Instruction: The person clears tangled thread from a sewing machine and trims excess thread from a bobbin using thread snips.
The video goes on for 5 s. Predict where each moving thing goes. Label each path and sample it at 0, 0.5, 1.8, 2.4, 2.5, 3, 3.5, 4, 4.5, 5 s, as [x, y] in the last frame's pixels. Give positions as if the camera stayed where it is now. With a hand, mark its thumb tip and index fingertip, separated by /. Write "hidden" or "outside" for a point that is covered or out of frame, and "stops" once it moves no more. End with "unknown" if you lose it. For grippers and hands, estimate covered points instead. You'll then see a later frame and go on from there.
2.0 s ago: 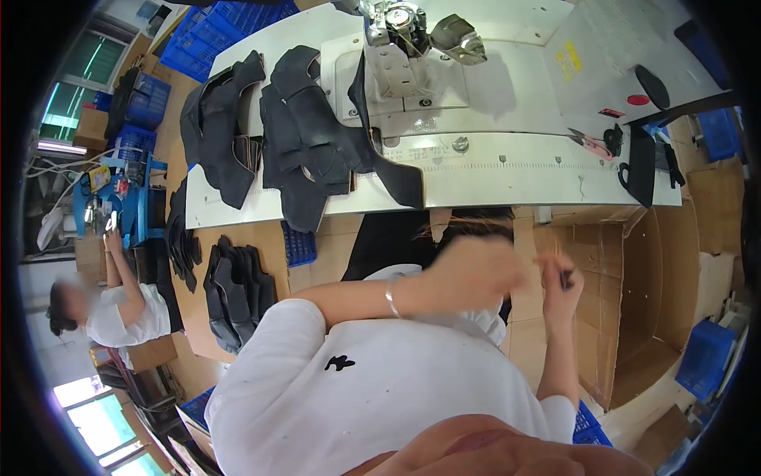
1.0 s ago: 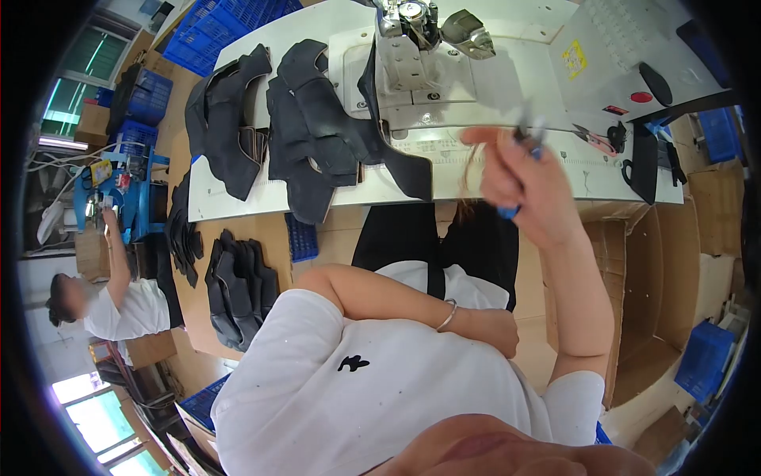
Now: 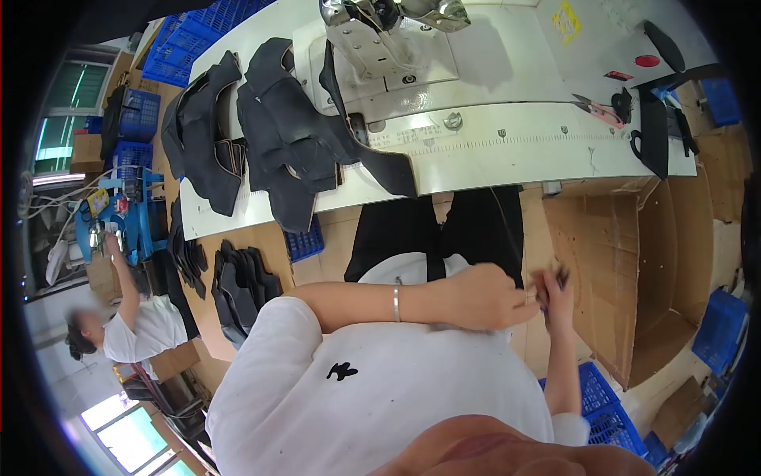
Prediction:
blue-handled thread snips: [560, 280] [558, 270] [532, 209] [403, 2] [390, 8] [397, 21] [395, 23] [402, 31] outside outside
tangled bunch of tan thread: [483, 207] [496, 210] hidden [446, 183] [440, 194] [424, 192] [422, 187] [413, 191] [409, 185] [406, 189]
left hand: [510, 312]/[518, 304] [503, 264]/[502, 248] [480, 232]/[518, 174] [446, 203]/[452, 214] [440, 208]/[446, 220] [421, 200]/[429, 213] [420, 198]/[426, 209] [406, 200]/[408, 213] [405, 199]/[410, 212] [399, 203]/[405, 214]
right hand: [546, 273]/[536, 271] [540, 260]/[536, 267] [494, 217]/[486, 224] outside outside outside outside outside [396, 2]/outside [391, 2]/outside

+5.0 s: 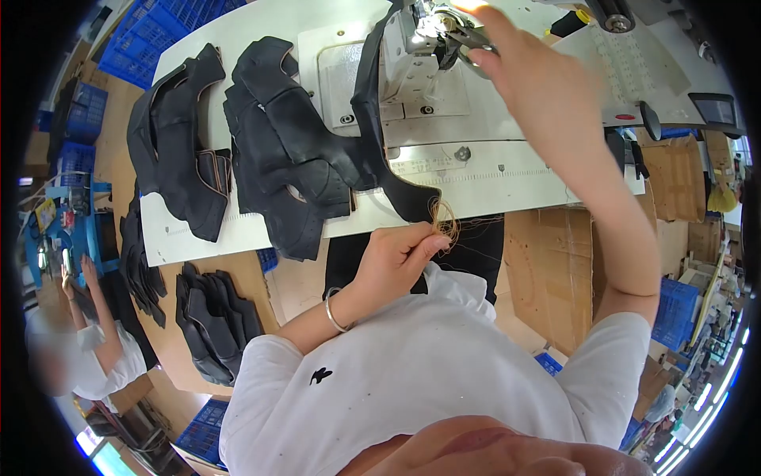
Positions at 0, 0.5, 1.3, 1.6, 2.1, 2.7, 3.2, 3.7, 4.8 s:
blue-handled thread snips: [478, 43] [493, 55] [506, 54] [502, 42] [460, 53] [507, 63] [488, 47] [506, 66] [650, 260]
tangled bunch of tan thread: [445, 223] [446, 222] [445, 224] [444, 224] [439, 223] [444, 240] [457, 259] [451, 257] hidden
metal bobbin with tan thread: [444, 20] [444, 20] [444, 20] [444, 20] [444, 20] [444, 20] [444, 20] [444, 20] [692, 253]
left hand: [442, 236]/[440, 244] [442, 237]/[437, 246] [440, 236]/[436, 246] [441, 239]/[436, 247] [437, 239]/[433, 247] [447, 270]/[440, 265] [461, 290]/[446, 282] [459, 293]/[441, 282] [455, 121]/[435, 100]
right hand: [487, 58]/[484, 30] [492, 74]/[469, 44] [510, 63]/[511, 42] [485, 57]/[499, 35] [470, 36]/[454, 19] [505, 81]/[509, 46] [488, 55]/[488, 34] [512, 83]/[502, 43] [667, 267]/[675, 242]

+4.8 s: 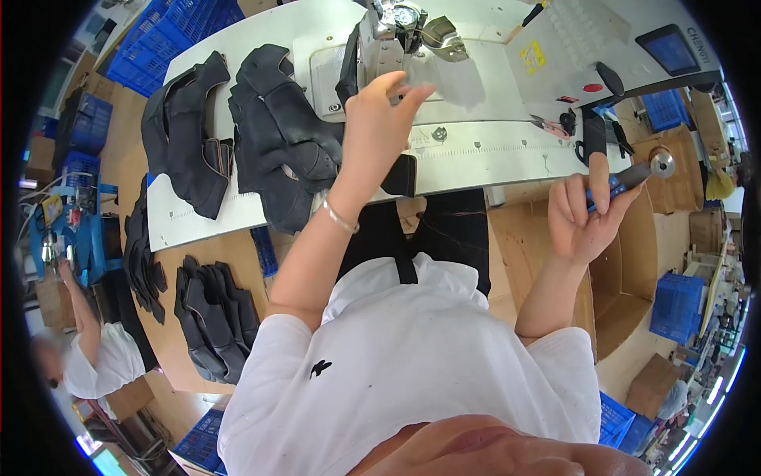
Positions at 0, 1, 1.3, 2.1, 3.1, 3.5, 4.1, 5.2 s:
blue-handled thread snips: [620, 182] [494, 174] [459, 162] [568, 201] [573, 335] [558, 316] [535, 287] [502, 290]
metal bobbin with tan thread: [661, 164] [398, 190] [390, 205] [292, 234] [337, 229] [386, 227] [456, 248] [491, 229]
left hand: [418, 89]/[402, 77] [421, 199]/[414, 167] [412, 217]/[404, 183] [304, 248]/[320, 224] [363, 246]/[368, 220] [427, 246]/[423, 220] [485, 265]/[490, 246] [503, 237]/[517, 225]
right hand: [641, 188]/[639, 156] [484, 183]/[475, 143] [459, 173]/[457, 145] [547, 198]/[536, 204] [567, 330]/[566, 336] [473, 397]/[472, 405] [529, 282]/[533, 285] [497, 286]/[500, 289]

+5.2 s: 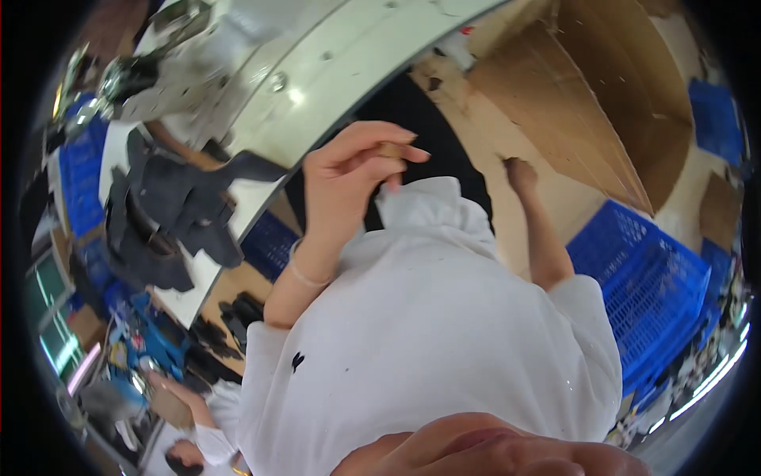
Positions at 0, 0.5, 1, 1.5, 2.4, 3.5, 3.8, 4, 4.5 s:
blue-handled thread snips: [511, 164] [430, 170] [415, 168] [398, 164] [630, 100] [311, 175] [311, 175] [305, 176] [442, 68]
metal bobbin with tan thread: [391, 151] [357, 169] [292, 193] [305, 198] [249, 206] [282, 202] [282, 202] [272, 202] [230, 207]
left hand: [395, 167]/[405, 139] [361, 178]/[351, 151] [295, 207]/[294, 181] [317, 215]/[291, 180] [252, 215]/[224, 198] [286, 213]/[250, 202] [286, 213]/[253, 206] [277, 212]/[241, 200] [236, 212]/[195, 198]
right hand: [503, 163]/[509, 164] [382, 188]/[362, 149] [360, 161]/[352, 162] [341, 153]/[340, 159] [663, 69]/[653, 61] [289, 202]/[274, 191] [288, 203]/[275, 192] [287, 208]/[284, 200] [398, 78]/[392, 86]

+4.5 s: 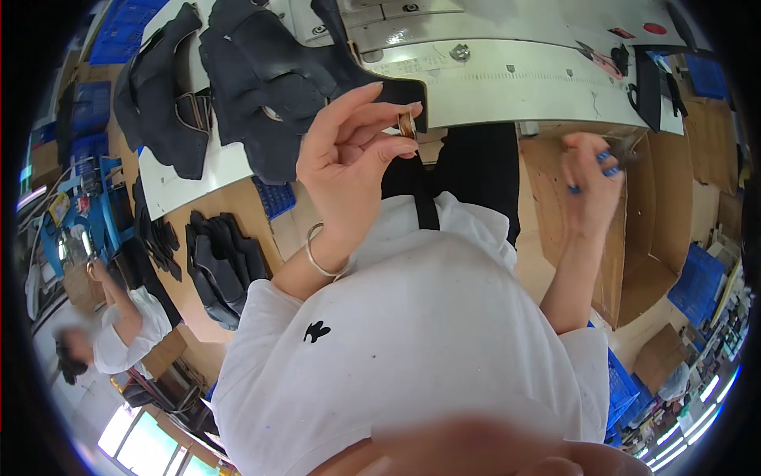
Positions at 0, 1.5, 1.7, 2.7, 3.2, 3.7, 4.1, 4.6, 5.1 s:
blue-handled thread snips: [612, 161] [541, 183] [530, 137] outside outside [576, 4] [582, 18] [602, 28] [492, 24]
metal bobbin with tan thread: [407, 124] hidden hidden outside outside outside [398, 24] [407, 25] outside
left hand: [401, 132]/[374, 82] [501, 205]/[509, 195] [506, 165]/[529, 149] outside outside outside outside [377, 5]/outside outside
right hand: [582, 142]/[569, 141] [523, 175]/[512, 164] [500, 129]/[478, 127] outside outside outside outside outside [480, 5]/outside

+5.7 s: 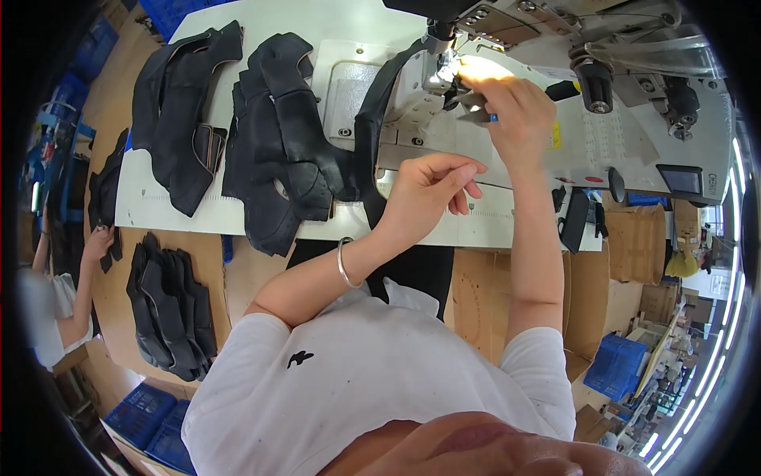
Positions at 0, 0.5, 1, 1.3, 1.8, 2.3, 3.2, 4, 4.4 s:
blue-handled thread snips: [482, 111] [525, 219] [479, 354] [467, 379] [517, 172] [523, 179] [534, 190] [467, 390] [516, 177]
metal bobbin with tan thread: [456, 109] [457, 70] [457, 70] hidden hidden hidden hidden hidden hidden
left hand: [469, 169]/[482, 172] [468, 272]/[473, 263] [484, 140]/[486, 131] [487, 272]/[503, 259] [443, 357]/[441, 353] [476, 179]/[450, 132] [447, 360]/[444, 353] [482, 274]/[497, 270] [441, 363]/[440, 357]
right hand: [484, 98]/[473, 84] [493, 215]/[481, 218] [446, 416]/[446, 420] [460, 375]/[462, 380] [500, 161]/[476, 161] [442, 393]/[445, 392] [514, 181]/[489, 179] [463, 381]/[461, 379] [510, 168]/[474, 167]

